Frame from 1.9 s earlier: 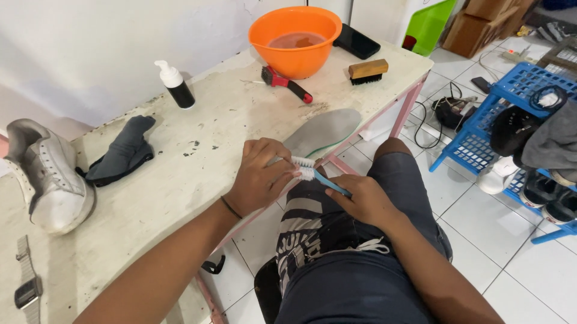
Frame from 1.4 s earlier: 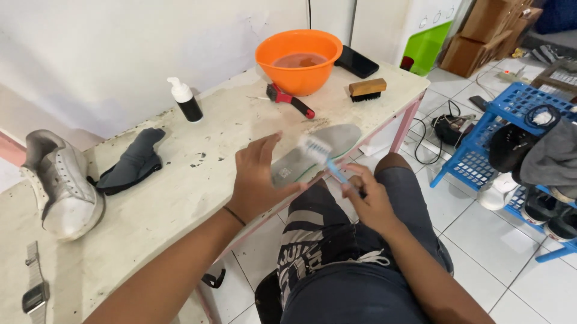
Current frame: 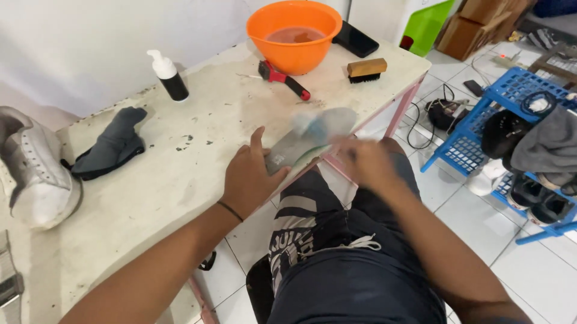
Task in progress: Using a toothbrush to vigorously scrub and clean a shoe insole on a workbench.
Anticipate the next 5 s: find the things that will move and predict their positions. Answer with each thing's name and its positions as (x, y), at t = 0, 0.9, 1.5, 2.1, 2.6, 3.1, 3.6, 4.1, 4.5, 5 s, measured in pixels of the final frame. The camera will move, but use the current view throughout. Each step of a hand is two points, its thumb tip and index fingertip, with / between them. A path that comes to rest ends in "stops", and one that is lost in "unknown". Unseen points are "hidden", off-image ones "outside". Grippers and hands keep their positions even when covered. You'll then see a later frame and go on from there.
blue toothbrush-style scrub brush: (325, 137) (330, 144) (337, 126) (316, 151) (323, 141) (314, 132) (307, 155) (309, 168) (359, 127) (357, 139)
left hand: (288, 170)/(262, 129) (288, 169)/(266, 148) (292, 170)/(264, 146) (293, 171)/(264, 151) (293, 169)/(266, 154) (294, 170)/(278, 160) (286, 182)/(272, 175) (282, 183)/(265, 177) stops
right hand: (337, 156)/(330, 150) (350, 157)/(347, 151) (346, 154)/(341, 143) (331, 167)/(324, 156) (339, 162)/(333, 151) (330, 150)/(321, 140) (332, 165)/(323, 155) (336, 177)/(327, 168) (364, 153)/(360, 147) (368, 155)/(367, 144)

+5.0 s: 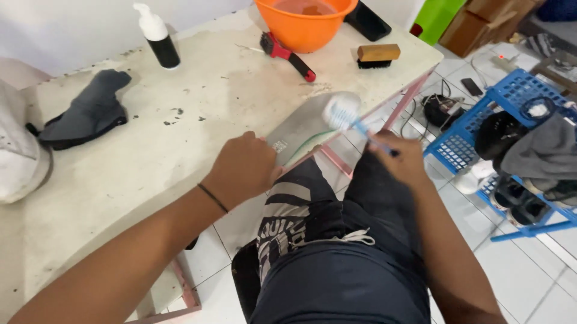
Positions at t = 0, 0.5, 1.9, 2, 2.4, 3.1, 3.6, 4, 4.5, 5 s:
blue toothbrush-style scrub brush: (361, 128) (370, 116) (341, 112) (346, 110) (330, 114) (324, 136) (296, 162) (304, 139) (297, 148) (299, 145)
gray shoe insole: (310, 127) (309, 123) (309, 122) (309, 121) (310, 118) (306, 122) (303, 124) (301, 122) (296, 122) (293, 119)
left hand: (281, 170)/(263, 162) (283, 166)/(267, 159) (288, 163)/(273, 155) (288, 163)/(273, 155) (288, 163)/(273, 155) (291, 186)/(283, 168) (289, 194)/(282, 172) (292, 194)/(283, 173) (291, 197)/(285, 176) (290, 199)/(286, 176)
right hand: (370, 146)/(370, 134) (380, 132)/(382, 122) (352, 129)/(349, 119) (361, 125)/(358, 117) (345, 139)/(338, 128) (343, 151)/(335, 140) (321, 165)/(313, 156) (315, 162)/(309, 154) (315, 168)/(306, 155) (318, 167)/(312, 164)

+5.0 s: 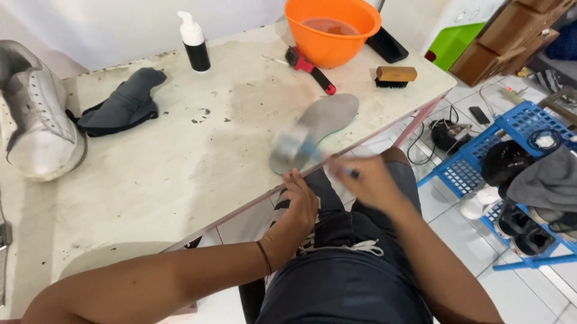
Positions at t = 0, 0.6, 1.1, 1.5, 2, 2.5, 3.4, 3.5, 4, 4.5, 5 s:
blue toothbrush-style scrub brush: (317, 155) (315, 159) (318, 150) (301, 175) (313, 171) (325, 167) (406, 135) (404, 140) (410, 141) (396, 145) (398, 145)
gray shoe insole: (315, 130) (314, 129) (313, 129) (310, 131) (314, 131) (312, 132) (328, 131) (332, 130) (325, 133) stops
left hand: (305, 205)/(304, 182) (307, 202)/(302, 181) (306, 205)/(301, 183) (305, 202)/(300, 183) (309, 203)/(302, 182) (306, 200)/(305, 185) (315, 181)/(315, 172) (308, 163)/(309, 157) (290, 160)/(299, 151) (300, 162)/(307, 147) (302, 164)/(305, 144)
right hand: (333, 177)/(328, 173) (336, 172)/(329, 159) (334, 169)/(326, 155) (325, 179)/(317, 168) (333, 180)/(326, 169) (346, 176)/(339, 169) (403, 162)/(407, 148) (401, 164)/(405, 150) (401, 164)/(409, 151) (391, 167)/(399, 154) (393, 167)/(401, 153)

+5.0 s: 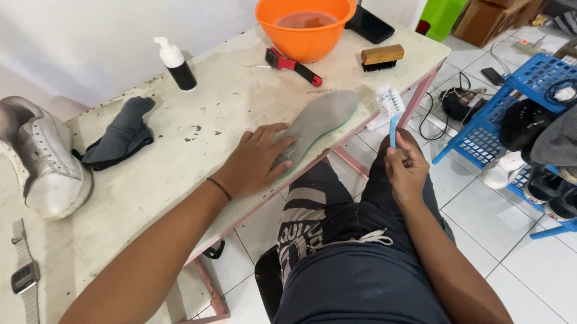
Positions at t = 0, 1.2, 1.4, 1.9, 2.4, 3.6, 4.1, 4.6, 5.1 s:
blue toothbrush-style scrub brush: (393, 126) (393, 126) (396, 126) (372, 130) (355, 125) (309, 175) (329, 149) (359, 133) (352, 142)
gray shoe insole: (314, 128) (312, 130) (313, 129) (310, 129) (307, 132) (317, 149) (316, 145) (312, 133) (309, 135)
left hand: (292, 163)/(294, 142) (289, 163)/(300, 144) (290, 163)/(299, 142) (299, 178)/(296, 134) (296, 174)/(279, 115) (269, 157)/(269, 148) (275, 171)/(276, 158) (298, 181)/(277, 155) (293, 180)/(277, 154)
right hand: (392, 149)/(398, 134) (392, 151)/(398, 136) (395, 151)/(401, 135) (375, 159)/(378, 142) (358, 162)/(352, 147) (333, 182)/(325, 171) (346, 170)/(343, 150) (360, 161)/(362, 141) (369, 162)/(362, 149)

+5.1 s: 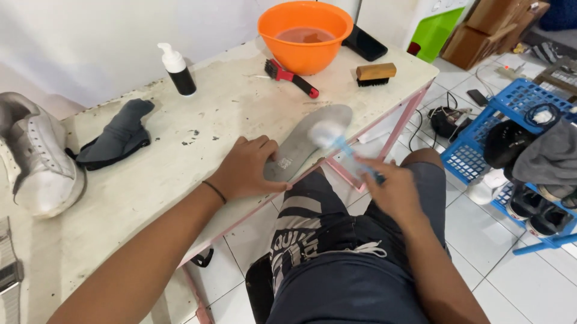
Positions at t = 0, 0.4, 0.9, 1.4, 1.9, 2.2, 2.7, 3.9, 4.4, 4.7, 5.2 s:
blue toothbrush-style scrub brush: (347, 151) (358, 142) (354, 149) (382, 138) (378, 139) (377, 138) (344, 147) (332, 139) (350, 123) (323, 149) (328, 145)
right hand: (363, 171)/(357, 158) (364, 170)/(366, 152) (368, 167)/(370, 156) (382, 160)/(385, 149) (378, 160)/(383, 146) (378, 160)/(381, 147) (364, 160)/(361, 147) (355, 151)/(353, 140) (361, 146)/(358, 137) (349, 154)/(343, 145) (352, 152)/(348, 145)

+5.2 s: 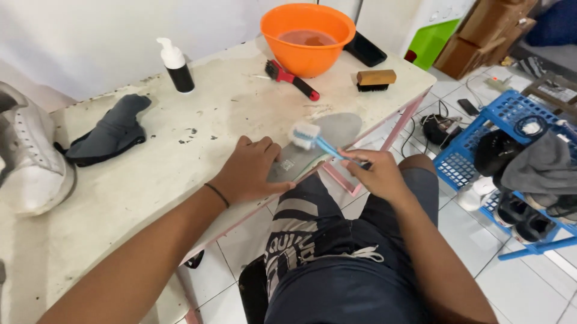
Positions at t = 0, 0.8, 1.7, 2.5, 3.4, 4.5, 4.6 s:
blue toothbrush-style scrub brush: (329, 148) (324, 149) (405, 118) (431, 147) stops
gray shoe insole: (314, 145) (319, 143) (313, 138) (314, 132) (320, 141) stops
left hand: (294, 185)/(277, 159) (296, 181)/(279, 160) (295, 180)/(277, 159) (285, 167)/(287, 130) (300, 181)/(293, 129) (294, 184)/(294, 135) (293, 184)/(293, 135)
right hand: (353, 157)/(349, 149) (345, 160)/(344, 151) (405, 149)/(411, 140) (422, 164)/(425, 162) stops

